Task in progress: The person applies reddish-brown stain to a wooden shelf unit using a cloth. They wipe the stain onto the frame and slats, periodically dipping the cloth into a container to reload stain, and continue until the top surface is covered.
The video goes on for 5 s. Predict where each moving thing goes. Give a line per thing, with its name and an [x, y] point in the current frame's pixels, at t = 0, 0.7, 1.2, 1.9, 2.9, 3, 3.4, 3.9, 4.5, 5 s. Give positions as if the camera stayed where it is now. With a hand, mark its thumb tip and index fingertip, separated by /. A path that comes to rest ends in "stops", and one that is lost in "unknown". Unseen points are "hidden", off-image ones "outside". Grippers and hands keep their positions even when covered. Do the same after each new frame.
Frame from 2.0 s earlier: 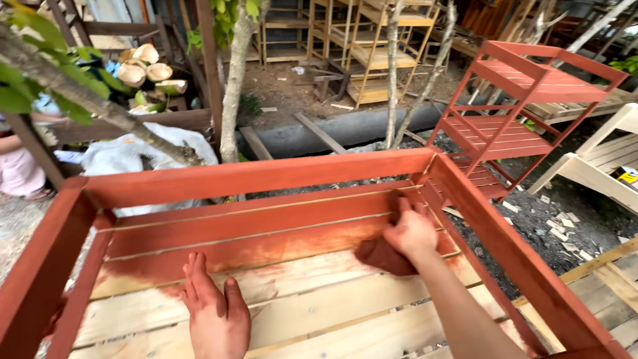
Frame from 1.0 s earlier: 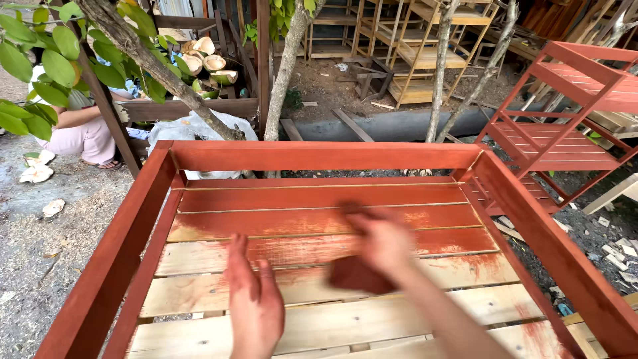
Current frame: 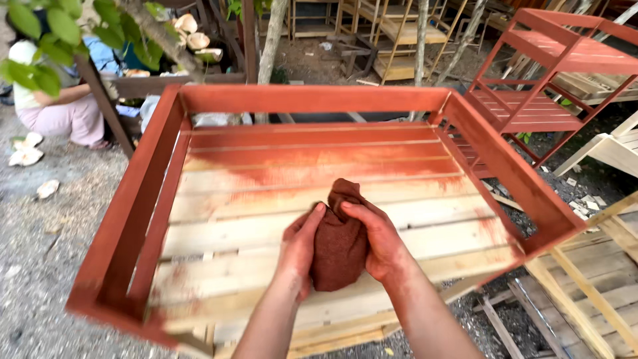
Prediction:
reddish-brown stain-soaked cloth: [339, 242] outside outside [56, 287] [89, 216] [91, 214] [107, 216] [128, 232] [152, 245] [152, 249]
left hand: [317, 206]/[327, 211] outside outside [25, 266]/[24, 276] [71, 206]/[75, 211] [76, 203]/[80, 207] [96, 208]/[99, 212] [125, 229]/[123, 221] [157, 252]/[164, 246] [158, 257]/[163, 246]
right hand: [348, 206]/[337, 193] outside outside/[60, 344] [69, 255]/[89, 245] [102, 201]/[119, 200] [103, 200]/[121, 200] [115, 206]/[129, 204] [130, 227]/[135, 223] [148, 230]/[142, 227] [145, 228]/[140, 223]

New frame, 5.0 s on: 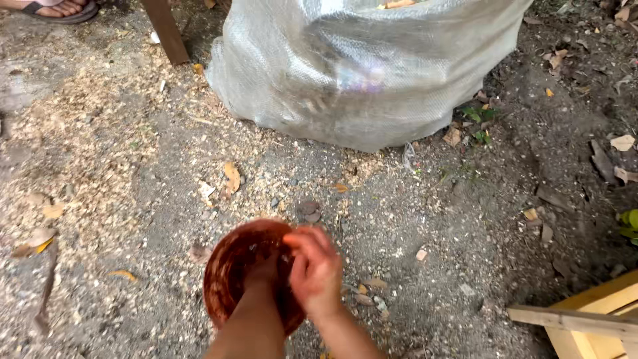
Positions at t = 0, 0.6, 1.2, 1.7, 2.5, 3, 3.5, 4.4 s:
reddish-brown stain-soaked cloth: [265, 251] [273, 242] [285, 239] [295, 237] [280, 260] [282, 263] [278, 253] [272, 265]
left hand: [284, 267]/[281, 241] [288, 257]/[283, 247] [271, 215]/[294, 208] [263, 218]/[303, 218] [254, 230]/[252, 224] [264, 229]/[277, 229] [266, 223]/[290, 227] [269, 261]/[257, 244]
right hand: [302, 245]/[289, 236] [306, 238]/[295, 228] [281, 296]/[291, 224] [303, 243]/[304, 210] [289, 219]/[288, 217] [274, 249]/[281, 228] [277, 250]/[291, 222] [288, 213]/[265, 228]

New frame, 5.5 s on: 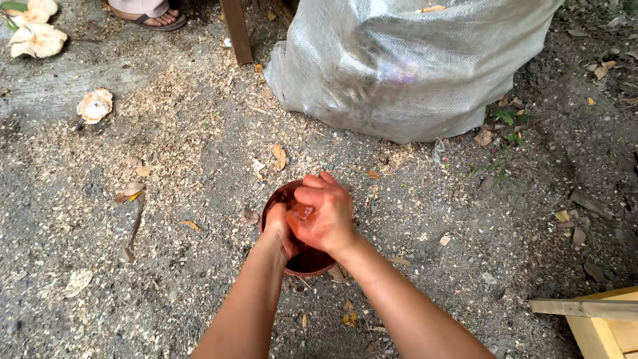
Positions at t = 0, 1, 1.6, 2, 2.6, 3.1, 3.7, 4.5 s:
reddish-brown stain-soaked cloth: [301, 219] [320, 210] [317, 200] [322, 201] [328, 206] [317, 193] [303, 179] [367, 176]
left hand: [291, 201]/[308, 199] [301, 189]/[301, 192] [334, 170]/[339, 199] [356, 175]/[341, 194] [359, 185]/[348, 187] [338, 202]/[344, 200] [317, 157]/[309, 161] [360, 210]/[353, 179]
right hand: [296, 211]/[310, 211] [324, 184]/[334, 182] [294, 231]/[292, 221] [273, 233]/[269, 226] [269, 233]/[264, 222] [255, 223]/[258, 188] [325, 223]/[311, 213] [387, 135]/[389, 143]

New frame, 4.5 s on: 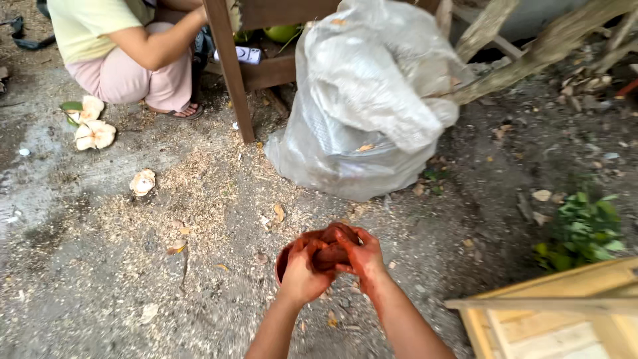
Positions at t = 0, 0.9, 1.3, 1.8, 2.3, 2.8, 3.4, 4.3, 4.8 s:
reddish-brown stain-soaked cloth: [330, 250] [454, 342] outside outside hidden hidden hidden hidden hidden
left hand: [328, 267]/[324, 251] [478, 288]/[475, 280] outside outside unknown
right hand: [337, 234]/[341, 231] [474, 339]/[454, 266] outside unknown

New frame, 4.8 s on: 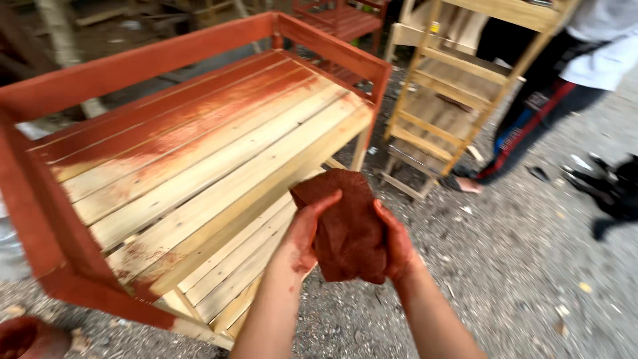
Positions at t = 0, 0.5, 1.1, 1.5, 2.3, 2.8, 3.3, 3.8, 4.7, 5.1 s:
reddish-brown stain-soaked cloth: [348, 227] [314, 195] [243, 117] [227, 102] [175, 131] [123, 160] [250, 100] [77, 167] [130, 168] [279, 88]
left hand: [332, 190]/[352, 192] [265, 156]/[290, 166] [222, 104]/[230, 100] [197, 101]/[182, 107] [123, 170]/[109, 164] [119, 179]/[111, 168] [129, 182]/[111, 172] [128, 215]/[78, 204] [133, 202]/[89, 188] [161, 184]/[126, 168]
right hand: [381, 196]/[349, 198] [330, 146]/[305, 158] [272, 86]/[238, 107] [232, 77]/[224, 83] [165, 135]/[175, 136] [132, 162]/[115, 158] [253, 112]/[250, 92] [76, 187]/[35, 169] [164, 174]/[122, 163] [277, 104]/[273, 85]

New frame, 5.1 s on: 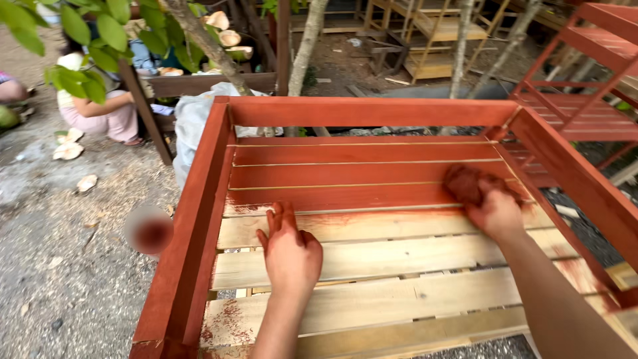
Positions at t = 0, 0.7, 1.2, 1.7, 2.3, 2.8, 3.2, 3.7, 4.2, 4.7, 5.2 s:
reddish-brown stain-soaked cloth: [471, 186] [312, 183] [485, 168] [301, 188] [462, 201] [298, 235] [245, 227] [525, 223] [260, 274] [476, 281] [433, 289]
left hand: [299, 236]/[283, 202] [313, 207]/[298, 187] [382, 200]/[368, 182] [314, 194]/[303, 174] [339, 224]/[313, 197] [287, 247]/[262, 219] [278, 265]/[252, 234] [348, 257]/[325, 232] [263, 313]/[239, 279] [343, 299]/[318, 267] [319, 311]/[297, 277]
right hand: [456, 201]/[465, 179] [304, 209]/[302, 177] [479, 179]/[491, 171] [299, 201]/[294, 191] [446, 221]/[448, 198] [287, 254]/[278, 221] [252, 252]/[239, 230] [502, 243]/[498, 219] [245, 322]/[226, 278] [481, 323]/[462, 282] [428, 326]/[420, 290]

